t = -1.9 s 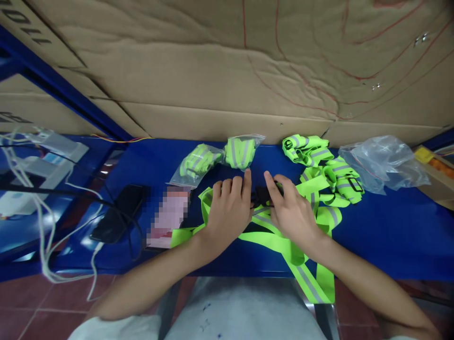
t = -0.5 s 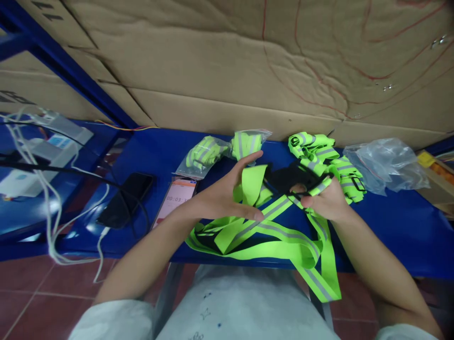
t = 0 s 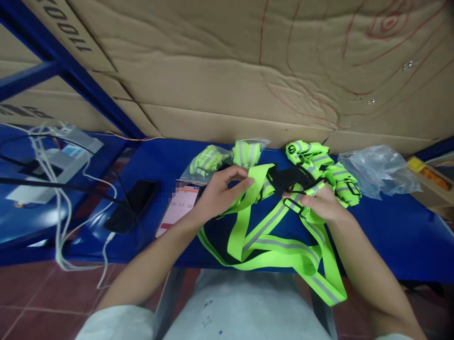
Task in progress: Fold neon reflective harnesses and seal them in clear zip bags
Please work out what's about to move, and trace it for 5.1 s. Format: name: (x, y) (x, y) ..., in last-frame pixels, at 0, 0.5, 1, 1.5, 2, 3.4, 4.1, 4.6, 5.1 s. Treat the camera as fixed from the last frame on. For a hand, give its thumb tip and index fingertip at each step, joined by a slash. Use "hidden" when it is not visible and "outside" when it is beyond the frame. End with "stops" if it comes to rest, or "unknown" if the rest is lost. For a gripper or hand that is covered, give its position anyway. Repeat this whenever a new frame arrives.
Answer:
neon reflective harness with black buckle: (273, 215) (280, 210) (286, 211) (284, 218) (279, 222) (268, 222) (267, 222) (268, 223) (266, 226)

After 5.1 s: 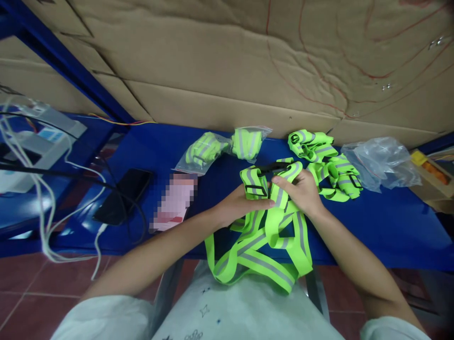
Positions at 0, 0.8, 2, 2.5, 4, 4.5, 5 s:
left hand: (282, 204)/(279, 185) (279, 209)/(275, 193) (274, 217)/(279, 188) (262, 182)/(268, 196) (274, 199)/(271, 187) (279, 203)/(272, 189) (279, 200)/(275, 192)
right hand: (270, 181)/(273, 182) (278, 183)/(277, 182) (297, 178)/(282, 168) (282, 172)/(279, 176) (262, 187)/(257, 172) (256, 168)/(255, 170) (251, 169)/(255, 164)

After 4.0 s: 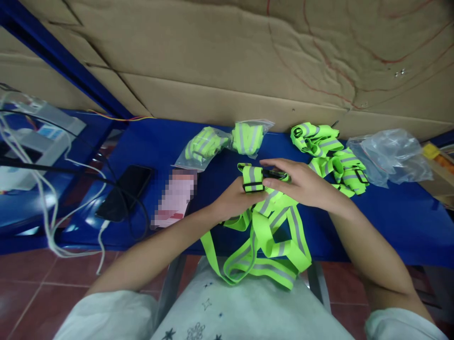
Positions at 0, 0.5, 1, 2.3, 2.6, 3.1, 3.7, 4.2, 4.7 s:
neon reflective harness with black buckle: (264, 219) (265, 213) (268, 216) (256, 222) (264, 207) (265, 209) (269, 211) (260, 199) (249, 190)
left hand: (275, 196)/(272, 182) (280, 200)/(274, 185) (280, 196)/(276, 188) (278, 215)/(279, 217) (282, 222)/(290, 211) (276, 194)/(281, 205) (279, 213)/(281, 213) (273, 188)/(274, 184) (255, 162)/(259, 159)
right hand: (263, 183)/(257, 167) (256, 164)/(255, 165) (251, 164)/(256, 159) (252, 203)/(247, 177) (261, 181)/(260, 166) (269, 175)/(265, 168) (271, 179)/(268, 169) (270, 153)/(258, 140) (279, 194)/(265, 215)

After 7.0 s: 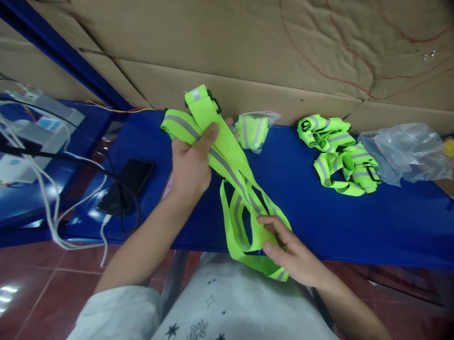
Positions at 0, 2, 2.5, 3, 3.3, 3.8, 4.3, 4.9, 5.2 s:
neon reflective harness with black buckle: (231, 168) (266, 215) (267, 215) (267, 217) (264, 207) (265, 206) (263, 199) stops
left hand: (223, 122)/(220, 117) (254, 239)/(304, 201) (275, 193)/(281, 187) (282, 223)/(287, 207) (268, 176)/(279, 183) (269, 169)/(277, 166) (263, 162)/(266, 165) (272, 175)/(265, 162) (268, 177)/(264, 165)

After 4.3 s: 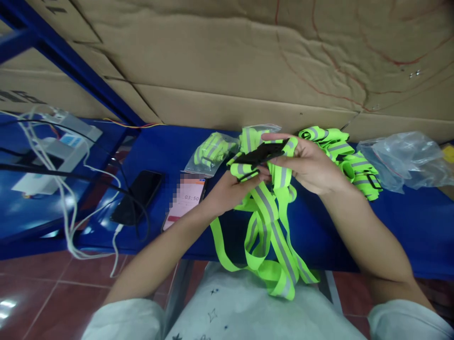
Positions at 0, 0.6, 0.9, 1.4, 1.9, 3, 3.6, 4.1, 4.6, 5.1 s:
neon reflective harness with black buckle: (268, 208) (266, 207) (267, 207) (265, 212) (265, 209) (271, 207) (259, 224) (268, 208) (267, 211) (260, 218)
left hand: (268, 173)/(270, 175) (276, 184)/(269, 172) (272, 187)/(268, 175) (280, 193)/(278, 184) (284, 203)/(287, 202) (288, 223)/(295, 220) (281, 210)/(285, 220) (281, 219)/(287, 226) (276, 221)/(291, 218) (274, 206)/(286, 205)
right hand: (267, 161)/(261, 139) (273, 167)/(275, 138) (263, 168)/(262, 139) (265, 175)/(261, 160) (272, 153)/(282, 167) (265, 174)/(275, 185) (255, 206)/(255, 190) (268, 181)/(271, 192) (264, 165)/(261, 161) (254, 198)/(248, 174)

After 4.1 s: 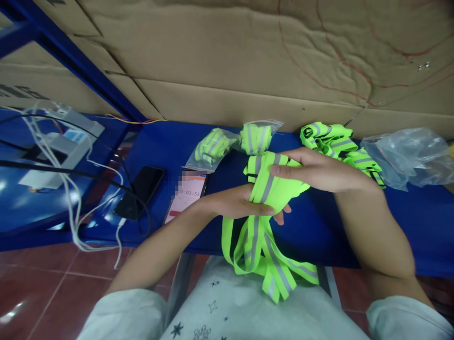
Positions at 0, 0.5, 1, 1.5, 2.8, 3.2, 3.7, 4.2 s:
neon reflective harness with black buckle: (268, 203) (267, 206) (260, 213) (270, 194) (338, 132) (328, 136) (324, 143) (346, 140)
left hand: (281, 214)/(287, 221) (276, 216)/(291, 214) (274, 201)/(286, 200) (280, 207)/(283, 186) (258, 173)/(250, 155) (263, 188)/(278, 186) (243, 178)/(257, 169) (251, 185)/(255, 185)
right hand: (268, 175)/(271, 187) (265, 160)/(261, 156) (254, 193)/(248, 170) (273, 152)/(275, 151) (368, 98)/(374, 89) (343, 111)/(341, 107) (358, 112)/(346, 106) (396, 102)/(385, 91)

